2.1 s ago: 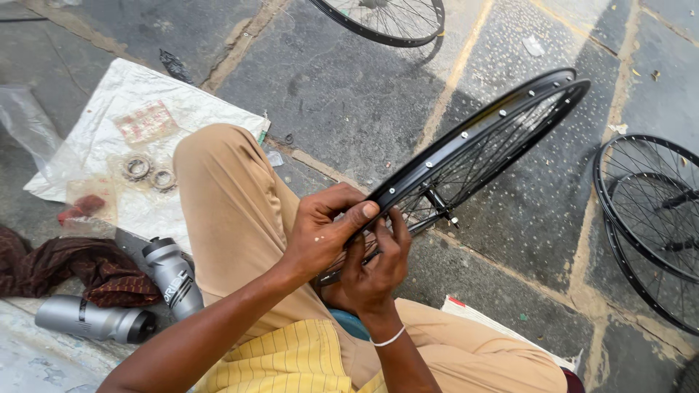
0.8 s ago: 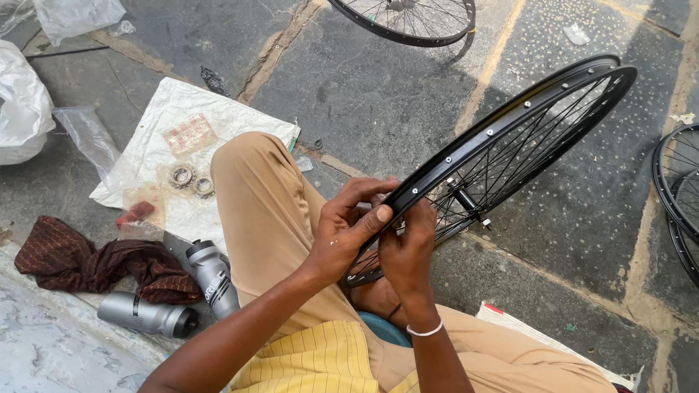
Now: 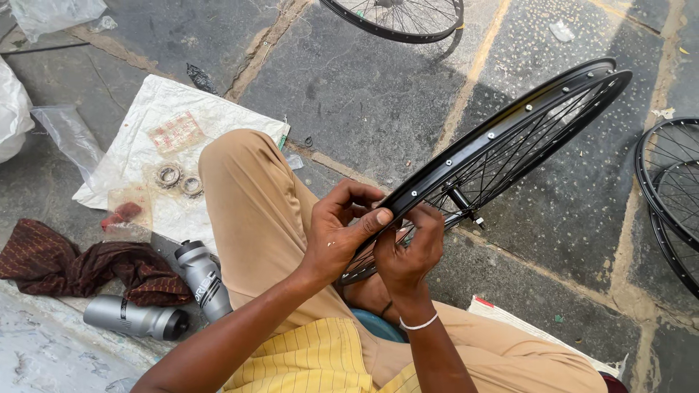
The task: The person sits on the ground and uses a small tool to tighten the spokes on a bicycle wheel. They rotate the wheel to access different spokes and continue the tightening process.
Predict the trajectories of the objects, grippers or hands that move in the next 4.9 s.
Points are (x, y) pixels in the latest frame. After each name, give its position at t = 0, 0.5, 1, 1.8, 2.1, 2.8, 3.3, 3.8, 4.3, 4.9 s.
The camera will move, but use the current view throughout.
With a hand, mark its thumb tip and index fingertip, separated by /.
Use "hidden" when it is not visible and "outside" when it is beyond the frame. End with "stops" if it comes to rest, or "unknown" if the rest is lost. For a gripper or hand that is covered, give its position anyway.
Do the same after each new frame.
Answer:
black spoked bicycle wheel: (481, 175) (477, 171) (470, 172) (469, 170) (468, 169) (479, 172) (461, 166) stops
small metal spoke wrench: (398, 226) (388, 223) (397, 215) (385, 225) (386, 225) (392, 228) (394, 203) (414, 206) (400, 209) (405, 201)
left hand: (384, 215)/(387, 197) (382, 215)/(389, 204) (398, 181)/(389, 196) (375, 209)/(374, 216) (372, 208)/(372, 208) (388, 216)/(394, 212) (395, 176)/(395, 185) (401, 177)/(389, 200) (388, 192)/(376, 204) (389, 194)/(386, 184)
right hand: (385, 215)/(403, 212) (378, 221)/(402, 214) (393, 223)/(405, 215) (388, 234)/(396, 214) (380, 230)/(372, 200) (382, 228)/(400, 222) (384, 218)/(392, 208) (409, 217)/(422, 205) (397, 220)/(398, 185) (393, 199)/(404, 184)

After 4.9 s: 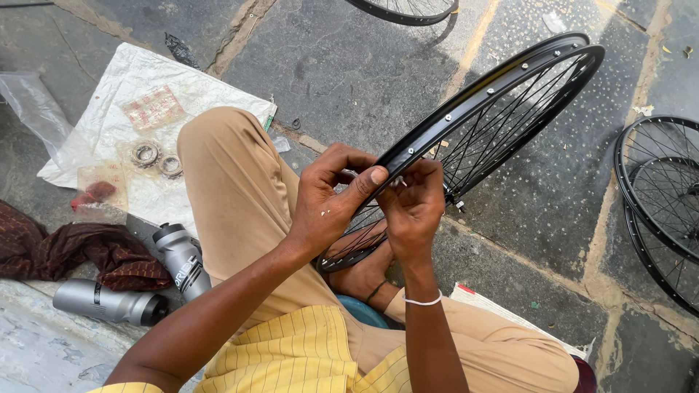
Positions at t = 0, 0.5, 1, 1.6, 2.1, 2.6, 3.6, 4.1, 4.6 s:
small metal spoke wrench: (394, 184) (386, 192) (390, 195) (375, 201) (384, 202) (376, 208) (389, 202) (384, 214) (384, 213)
left hand: (379, 176)/(376, 166) (378, 164)/(387, 154) (373, 180)/(359, 200) (366, 183)/(363, 183) (370, 188)/(377, 181) (375, 192)/(382, 187) (373, 195)/(365, 193) (378, 196)/(379, 182) (375, 181)/(380, 188)
right hand: (383, 182)/(395, 166) (369, 189)/(388, 179) (385, 202)/(398, 175) (375, 210)/(379, 195) (377, 198)/(391, 196) (370, 201)/(390, 195) (378, 202)/(387, 181) (373, 202)/(389, 201) (369, 213)/(387, 205)

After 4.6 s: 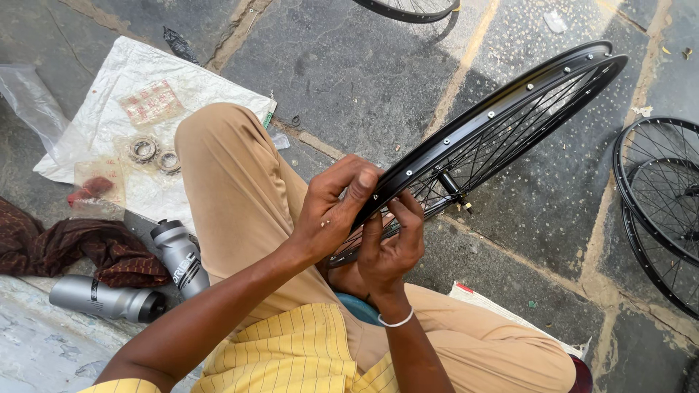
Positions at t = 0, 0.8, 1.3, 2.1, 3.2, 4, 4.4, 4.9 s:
small metal spoke wrench: (384, 210) (387, 199) (388, 196) (382, 201) (397, 196) stops
left hand: (377, 178)/(381, 185) (375, 189)/(372, 197) (375, 188)/(388, 183) (376, 180)/(383, 184) (390, 187)/(392, 175) (388, 184)/(387, 166) (387, 184)/(380, 182) (400, 161)/(394, 168)
right hand: (369, 209)/(387, 202) (383, 216)/(375, 178) (372, 199)/(393, 201) (367, 206)/(386, 200) (380, 186)/(407, 185) (384, 194)/(407, 180) (380, 201)/(391, 177) (389, 197)/(407, 190)

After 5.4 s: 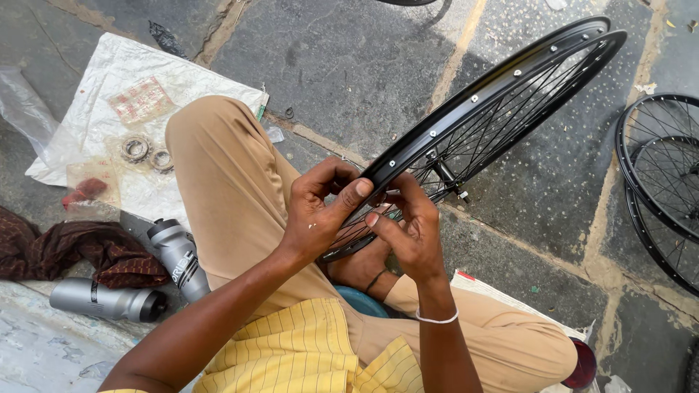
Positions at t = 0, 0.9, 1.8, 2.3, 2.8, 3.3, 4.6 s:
black spoked bicycle wheel: (467, 142) (471, 146) (472, 151) (480, 152) (481, 151) (475, 151) (485, 171)
small metal spoke wrench: (380, 200) (386, 202) (382, 213) (414, 198) (393, 204) (384, 208) (379, 227)
left hand: (366, 187)/(361, 190) (375, 189)/(377, 180) (377, 193)/(386, 189) (393, 190)/(381, 199) (383, 197)/(377, 184) (377, 195)/(378, 203) (382, 200)/(385, 192)
right hand: (373, 216)/(377, 184) (379, 198)/(397, 191) (379, 208)/(397, 198) (400, 204)/(419, 189) (384, 196)/(398, 189) (372, 210)/(395, 201) (375, 219)/(394, 210)

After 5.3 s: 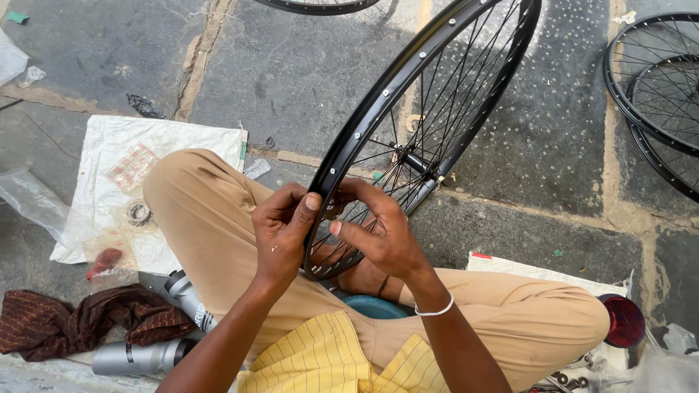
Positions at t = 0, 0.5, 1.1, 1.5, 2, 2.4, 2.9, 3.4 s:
black spoked bicycle wheel: (422, 133) (411, 126) (413, 132) (405, 129) (410, 128) (398, 128) (410, 121) (412, 126)
small metal spoke wrench: (334, 210) (330, 201) (343, 203) (334, 195) (350, 202) (369, 166) (341, 201) (341, 183)
left hand: (315, 195)/(319, 203) (316, 184)/(325, 182) (323, 190)/(329, 182) (314, 189)/(328, 184) (286, 186)/(322, 181) (351, 189)/(336, 148) (335, 204)/(315, 169) (336, 211)/(319, 167)
right hand: (331, 221)/(334, 190) (328, 208)/(338, 200) (336, 200)/(351, 192) (321, 202)/(342, 182) (341, 194)/(347, 186) (359, 184)/(376, 163) (343, 203)/(333, 163) (327, 188)/(325, 159)

